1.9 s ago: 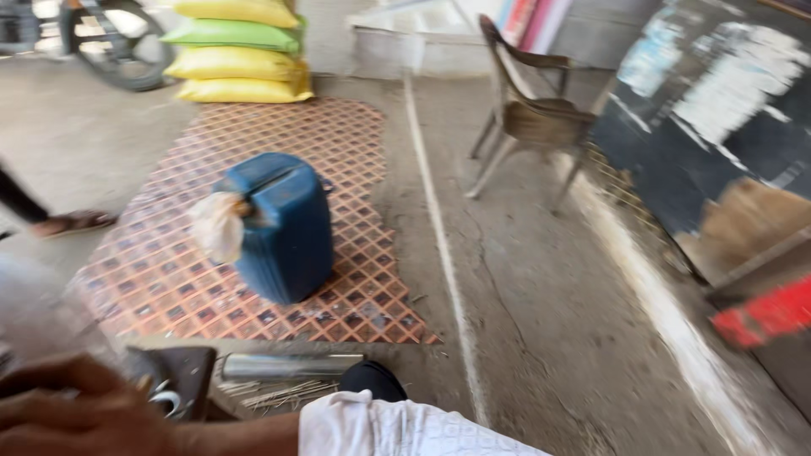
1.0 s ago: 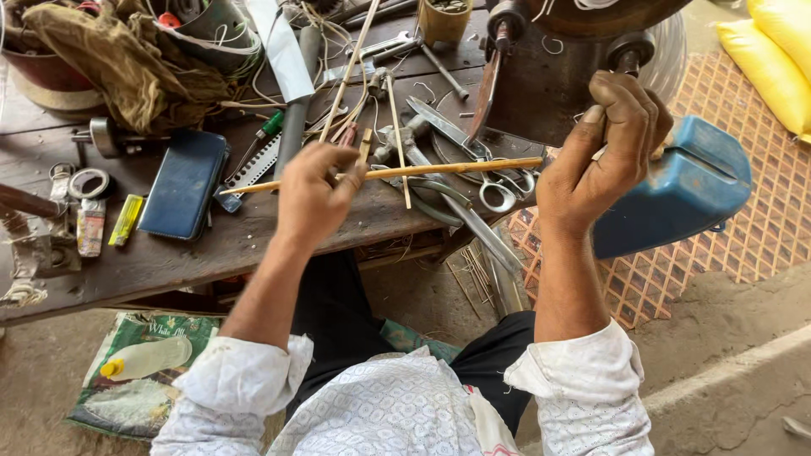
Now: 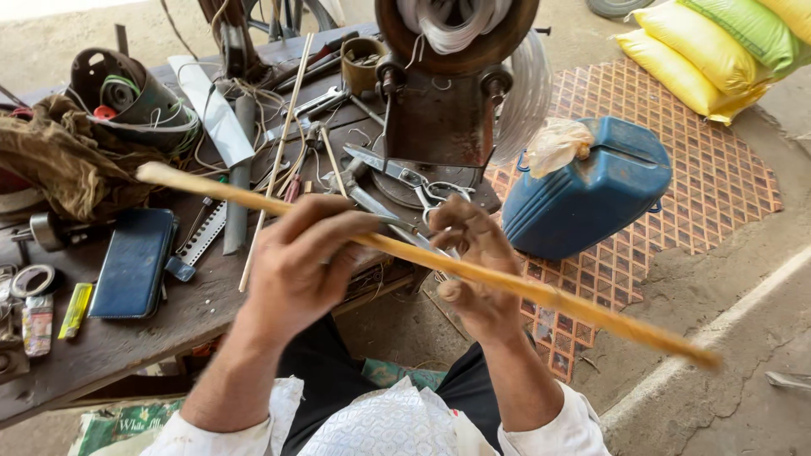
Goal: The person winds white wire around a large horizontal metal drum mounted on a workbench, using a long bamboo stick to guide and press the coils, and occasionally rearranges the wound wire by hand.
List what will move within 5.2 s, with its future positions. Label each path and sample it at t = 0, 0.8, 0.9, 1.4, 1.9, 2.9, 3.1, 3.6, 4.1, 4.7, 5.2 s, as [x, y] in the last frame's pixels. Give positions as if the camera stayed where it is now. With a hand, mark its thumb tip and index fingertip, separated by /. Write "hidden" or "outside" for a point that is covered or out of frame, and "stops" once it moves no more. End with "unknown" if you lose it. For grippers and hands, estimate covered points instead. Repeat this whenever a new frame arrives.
long bamboo stick: [424, 257] [734, 190] [724, 167] [718, 153] [689, 212] [632, 196] [640, 193] [688, 137] [619, 209] [592, 200] [627, 166]
metal drum with white wire windings: [456, 25] outside outside outside outside outside outside outside outside outside outside
left hand: [367, 232]/[373, 215] [439, 11]/outside [438, 6]/outside outside outside outside outside outside outside outside outside
right hand: [449, 286]/[451, 210] [687, 78]/[669, 49] [681, 52]/[630, 27] [686, 38]/[569, 58] [739, 203]/[642, 179] [612, 163]/[569, 133] [632, 195]/[584, 167] outside [612, 194]/[613, 150] [559, 159]/[554, 124] [549, 19]/outside

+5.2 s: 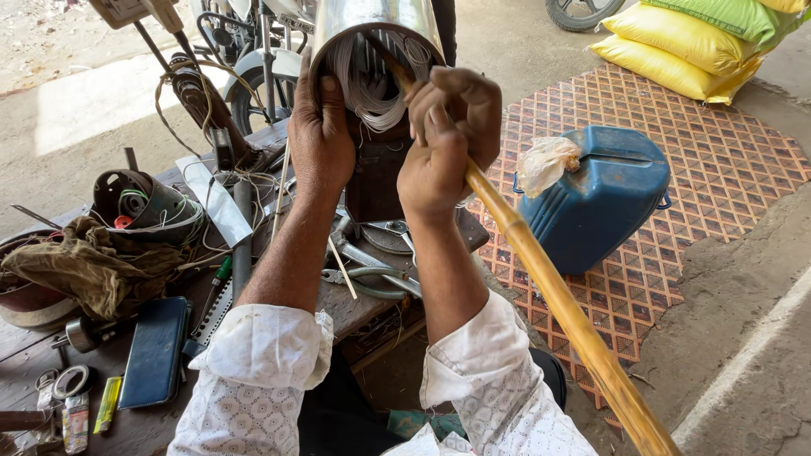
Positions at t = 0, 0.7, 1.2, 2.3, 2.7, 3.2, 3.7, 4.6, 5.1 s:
long bamboo stick: [513, 228] [488, 187] [481, 255] [495, 226] [471, 243] [478, 260] [499, 270] [459, 221] [486, 297]
metal drum with white wire windings: [376, 57] [379, 71] [377, 74] [376, 69] [371, 62] [357, 63] [373, 69] [376, 74] [371, 65]
left hand: [330, 86]/[309, 56] [328, 84]/[309, 50] [330, 77]/[328, 53] [324, 78]/[325, 56] [316, 83]/[317, 61] [315, 87]/[321, 69] stops
right hand: [441, 108]/[439, 74] [450, 80]/[420, 69] [466, 179]/[436, 165] [460, 130]/[446, 105] [430, 105]/[419, 93] [435, 174]/[424, 179] [497, 250]/[472, 224] [414, 116]/[412, 100] [441, 235]/[441, 212]

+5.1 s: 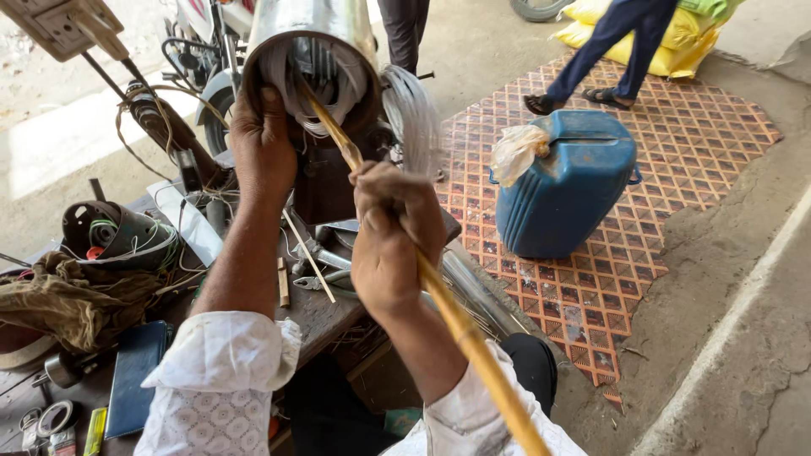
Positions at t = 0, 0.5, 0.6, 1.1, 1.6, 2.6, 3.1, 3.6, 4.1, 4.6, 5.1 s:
long bamboo stick: [424, 269] [483, 272] [481, 260] [441, 220] [401, 181] [438, 199] [399, 192] [444, 236] [409, 225] [418, 212] [442, 203]
left hand: [270, 90]/[266, 72] [294, 81]/[272, 70] [291, 85]/[270, 73] [293, 87]/[271, 72] [292, 87]/[265, 54] [291, 86]/[257, 56] [291, 89]/[263, 59] [295, 91]/[260, 63] [291, 86]/[267, 66] [308, 107]/[236, 65] [332, 141]/[317, 114]
right hand: [374, 213]/[371, 190] [443, 207]/[424, 189] [433, 188]/[415, 169] [423, 203]/[396, 165] [422, 199]/[394, 164] [470, 160]/[408, 140] [404, 124]/[368, 116] [386, 129]/[363, 115] [338, 98]/[324, 88] [355, 120]/[340, 106] [375, 113]/[357, 97]

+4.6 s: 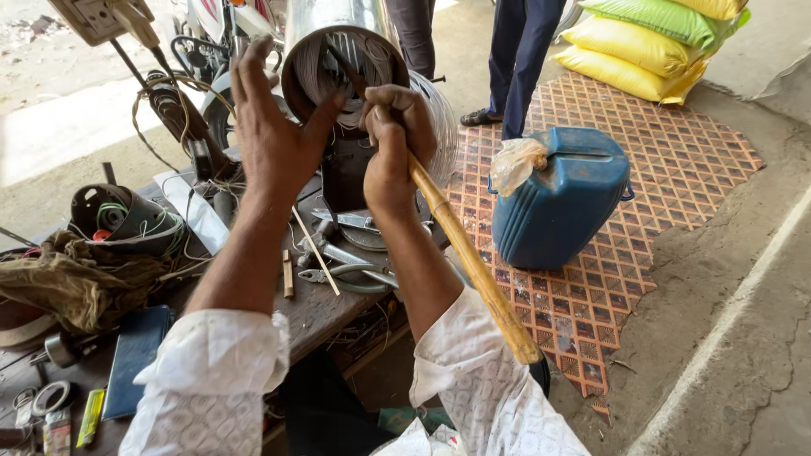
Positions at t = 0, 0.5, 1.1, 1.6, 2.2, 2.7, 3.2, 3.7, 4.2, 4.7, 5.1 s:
long bamboo stick: [437, 205] [462, 197] [446, 209] [439, 207] [476, 198] [555, 245] [476, 248] [578, 273] [518, 234] [526, 106] [520, 81]
metal drum with white wire windings: [343, 61] [349, 60] [349, 66] [349, 70] [348, 57] [341, 59] [342, 61] [342, 53] [373, 68] [346, 54] [344, 55]
left hand: [336, 100]/[270, 55] [353, 135]/[342, 108] [343, 124]/[338, 100] [346, 120]/[336, 105] [355, 123]/[339, 106] [285, 101]/[254, 63] [307, 95]/[272, 49] [308, 111]/[267, 40] [342, 37]/outside [306, 108]/[305, 104] [342, 126]/[310, 93]
right hand: [382, 114]/[370, 99] [403, 108]/[388, 92] [390, 109]/[380, 89] [381, 111]/[372, 88] [393, 105]/[379, 96] [466, 147]/[459, 131] [423, 183]/[418, 172] [583, 261]/[548, 244] [542, 232]/[523, 188] [438, 41]/[413, 30] [420, 5]/[397, 11]

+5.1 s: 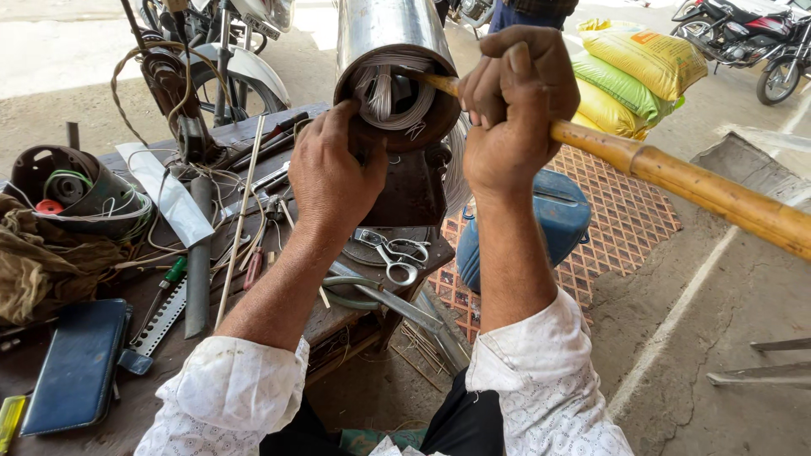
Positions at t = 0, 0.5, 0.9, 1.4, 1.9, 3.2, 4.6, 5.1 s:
long bamboo stick: [602, 147] [591, 207] [608, 276] [620, 186] [624, 206] [619, 206] [562, 287] [533, 282]
left hand: [376, 141]/[350, 102] [394, 146]/[373, 113] [393, 152]/[364, 111] [388, 162]/[358, 118] [388, 169]/[364, 121] [388, 116]/[367, 106] [377, 121]/[362, 110] [375, 119]/[361, 108]
right hand: [525, 58]/[491, 55] [488, 108]/[465, 111] [527, 181]/[502, 170] [520, 73]/[489, 87] [531, 112]/[495, 141] [546, 113]/[498, 126] [542, 233]/[500, 224] [539, 268]/[508, 249]

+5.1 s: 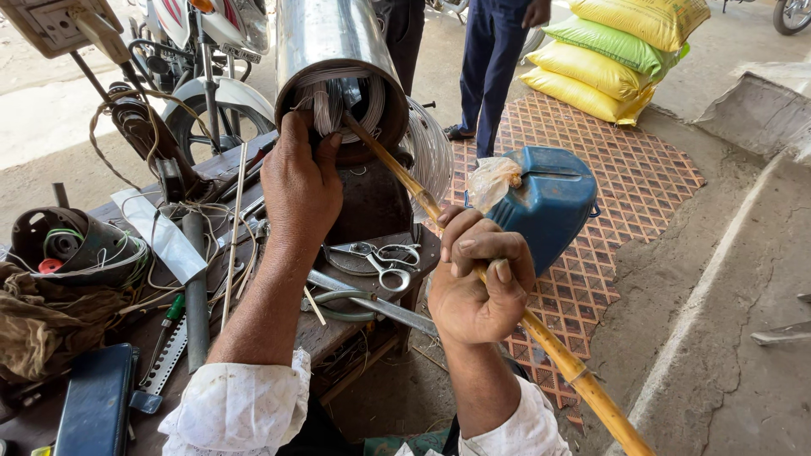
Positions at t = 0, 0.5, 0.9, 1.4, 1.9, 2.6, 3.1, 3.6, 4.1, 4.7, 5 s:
long bamboo stick: [497, 285] [530, 267] [575, 277] [570, 178] [572, 281] [564, 261] [541, 216] [570, 166] [522, 238] [575, 172] [519, 291]
left hand: [330, 134]/[314, 125] [333, 132]/[315, 125] [336, 130]/[317, 123] [349, 137]/[319, 114] [345, 132]/[319, 119] [349, 137]/[321, 116] [337, 135]/[316, 118] [347, 138]/[319, 116] stops
right hand: [501, 270]/[468, 253] [528, 239]/[498, 229] [496, 182]/[453, 179] [437, 78]/[403, 104] [491, 179]/[447, 180] [448, 160]/[416, 176] [428, 95]/[402, 110] [443, 87]/[417, 118] [432, 119]/[404, 129] [438, 88]/[422, 119] [478, 224]/[444, 224]

